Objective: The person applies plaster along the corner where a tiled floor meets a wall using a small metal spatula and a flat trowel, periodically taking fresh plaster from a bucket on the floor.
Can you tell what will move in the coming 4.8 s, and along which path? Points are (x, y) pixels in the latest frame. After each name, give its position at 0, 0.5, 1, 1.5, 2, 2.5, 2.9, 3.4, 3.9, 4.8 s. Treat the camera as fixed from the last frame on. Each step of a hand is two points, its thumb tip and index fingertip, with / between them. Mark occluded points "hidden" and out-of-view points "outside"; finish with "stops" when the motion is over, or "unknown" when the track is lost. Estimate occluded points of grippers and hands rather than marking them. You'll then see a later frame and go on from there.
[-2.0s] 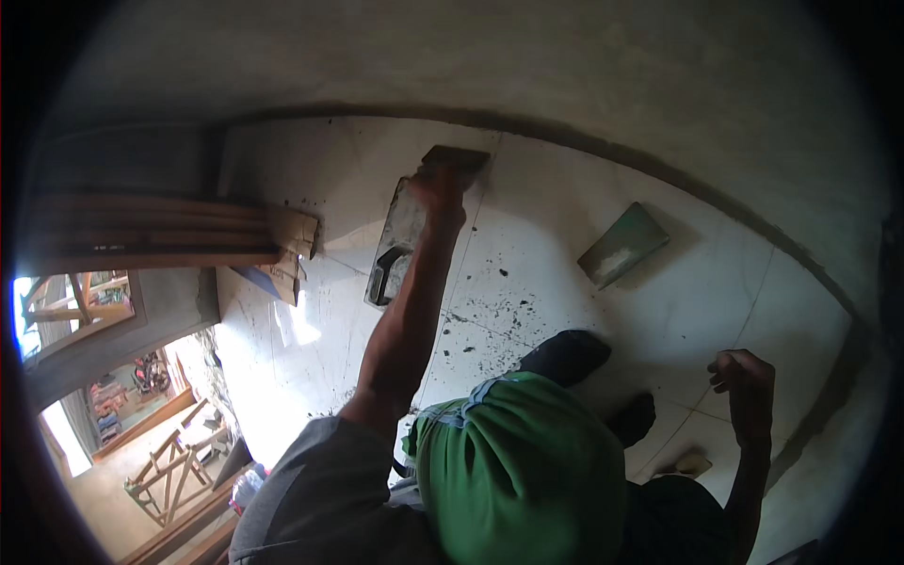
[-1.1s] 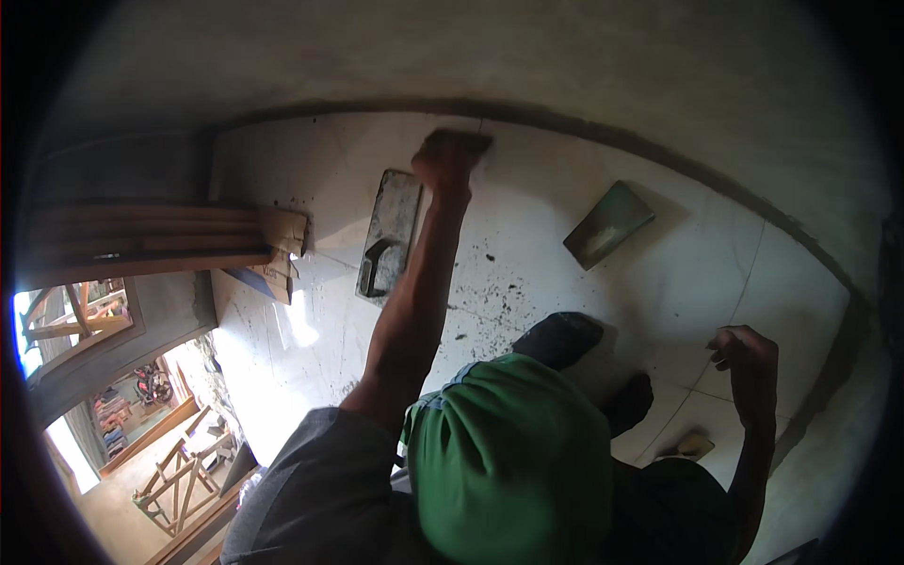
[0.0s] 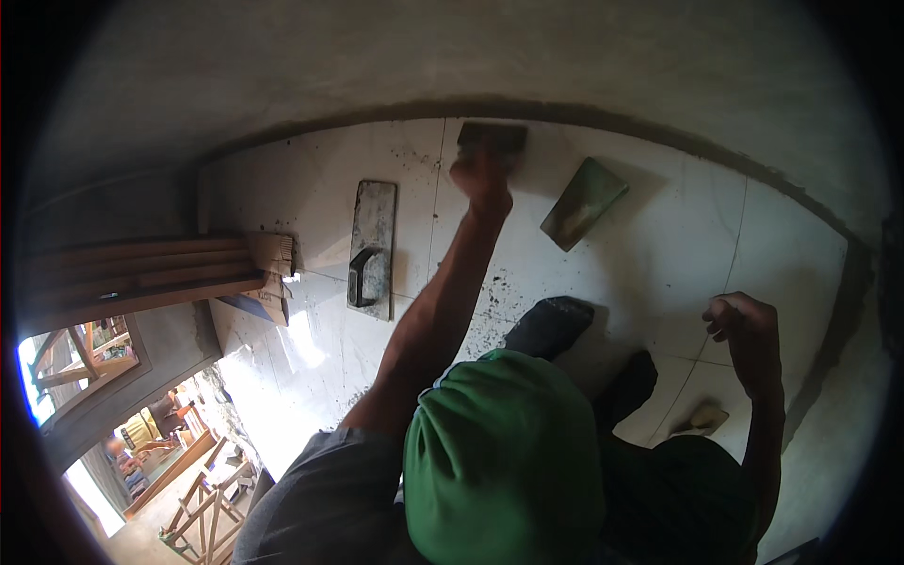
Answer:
small metal spatula: (492, 141) (492, 155) (461, 141) (423, 146) (391, 128) (396, 186) (429, 178) (491, 153) (479, 153) (429, 199)
left hand: (485, 137)/(497, 152) (489, 136)/(498, 139) (462, 125)/(464, 124) (416, 132)/(426, 140) (379, 133)/(383, 132) (388, 175)/(393, 181) (419, 172)/(418, 178) (491, 149)/(484, 149) (477, 150)/(471, 154) (422, 193)/(416, 205)
right hand: (719, 306)/(709, 311) (710, 308)/(700, 314) (707, 306)/(698, 315) (704, 301)/(697, 309) (705, 304)/(698, 311) (713, 304)/(703, 310) (703, 306)/(695, 310) (699, 308)/(691, 311) (709, 302)/(701, 303) (623, 269)/(647, 279)

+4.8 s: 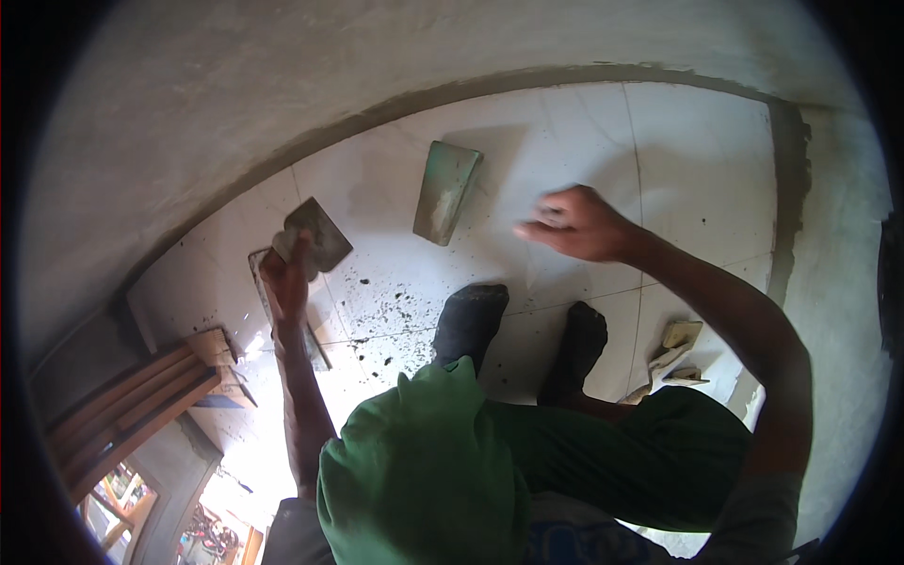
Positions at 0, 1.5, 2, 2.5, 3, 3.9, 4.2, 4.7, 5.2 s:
small metal spatula: (316, 236) (600, 105) (585, 106) (569, 103) (537, 106) (611, 99) (606, 102) (611, 110) (657, 115)
left hand: (306, 234)/(309, 246) (422, 176)/(429, 178) (426, 175)/(428, 180) stops
right hand: (527, 232)/(561, 231) (616, 107)/(615, 113) (603, 103)/(600, 106) (586, 103)/(582, 108) (553, 109)/(546, 114) (630, 110)/(629, 113) (625, 109)/(624, 109) (630, 113)/(629, 114) (669, 117)/(670, 119)

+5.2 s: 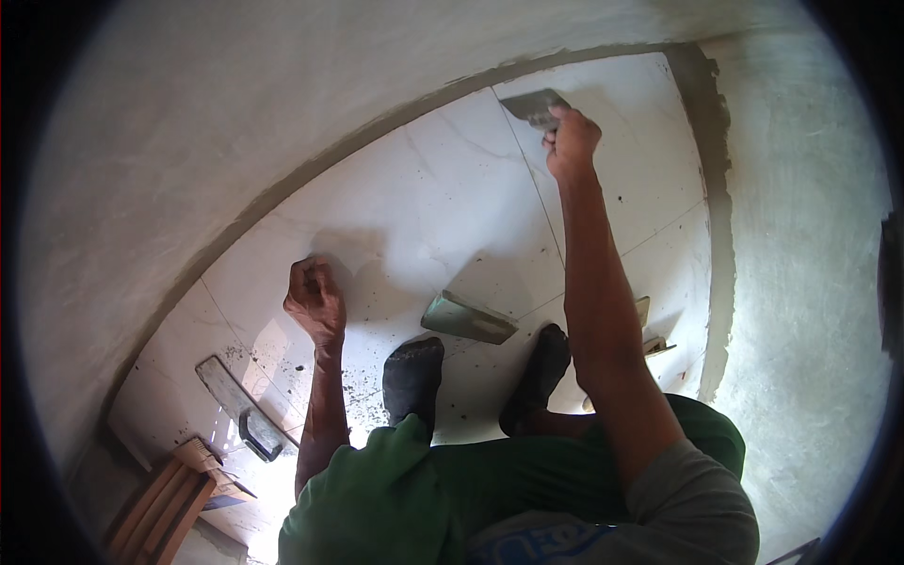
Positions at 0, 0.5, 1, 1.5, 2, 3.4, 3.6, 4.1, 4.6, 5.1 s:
small metal spatula: (534, 109) (535, 83) (561, 99) (576, 75) (601, 83) (688, 134) (675, 126) (685, 77) (666, 67) (665, 64)
left hand: (320, 262)/(322, 263) (318, 257)/(317, 264) (316, 258)/(316, 268) (318, 261)/(318, 266) (315, 262)/(313, 269) (480, 203)/(481, 200) (578, 172)/(591, 145) (606, 131)/(594, 103) stops
right hand: (547, 106)/(549, 108) (555, 86)/(557, 88) (577, 94)/(577, 96) (595, 78)/(596, 82) (617, 78)/(618, 83) (701, 134)/(698, 130) (691, 124)/(687, 119) (674, 83)/(673, 77) (657, 76)/(659, 68) (649, 70)/(653, 64)

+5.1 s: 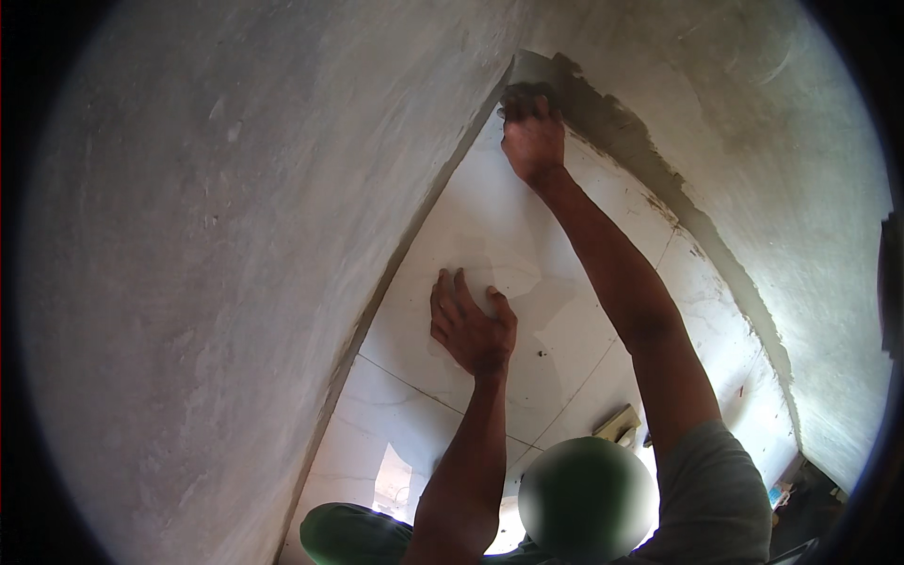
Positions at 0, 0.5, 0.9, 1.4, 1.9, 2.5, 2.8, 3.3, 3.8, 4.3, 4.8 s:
small metal spatula: (525, 97) (523, 98) (509, 120) (507, 115) (515, 124) (515, 107) (514, 104) (513, 104) (573, 121) (565, 126) (576, 163)
right hand: (513, 126)/(514, 112) (510, 127)/(510, 112) (508, 147)/(503, 125) (511, 142)/(503, 127) (510, 152)/(504, 138) (511, 135)/(508, 120) (510, 133)/(507, 111) (512, 139)/(508, 121) (556, 152)/(550, 138) (562, 153)/(555, 133) (591, 177)/(581, 155)

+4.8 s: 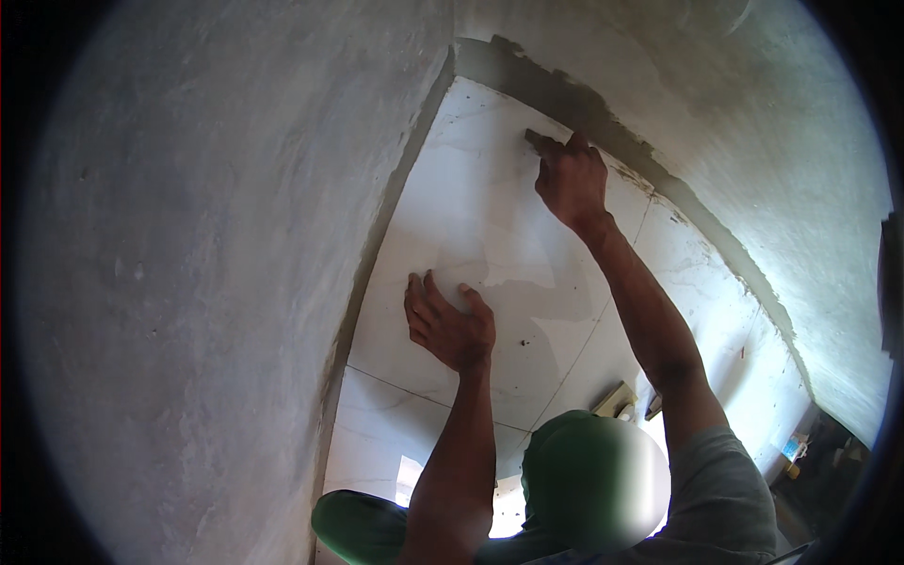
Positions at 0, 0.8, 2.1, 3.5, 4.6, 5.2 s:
small metal spatula: (544, 143) (496, 130) (469, 105) (462, 86) stops
right hand: (561, 156)/(548, 134) (513, 143)/(497, 126) (488, 90)/(489, 95) (474, 64)/(475, 80) stops

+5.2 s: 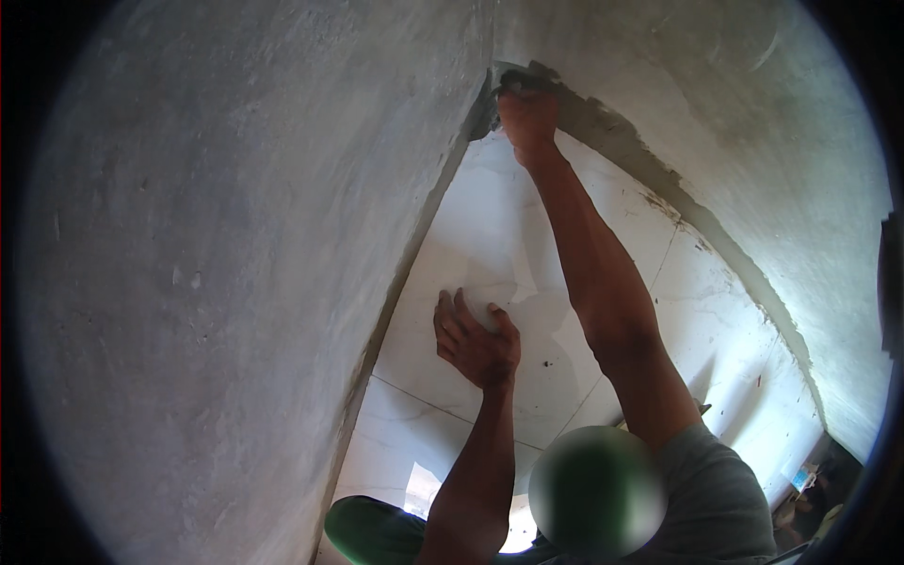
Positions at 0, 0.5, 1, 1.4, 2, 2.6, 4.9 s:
small metal spatula: (489, 110) (493, 106) (506, 120) (495, 123) (502, 112) (549, 315) (643, 559)
right hand: (497, 94)/(502, 109) (505, 86)/(509, 104) (520, 99)/(528, 117) (507, 107)/(515, 117) (515, 101)/(521, 106) (572, 309)/(555, 310) outside

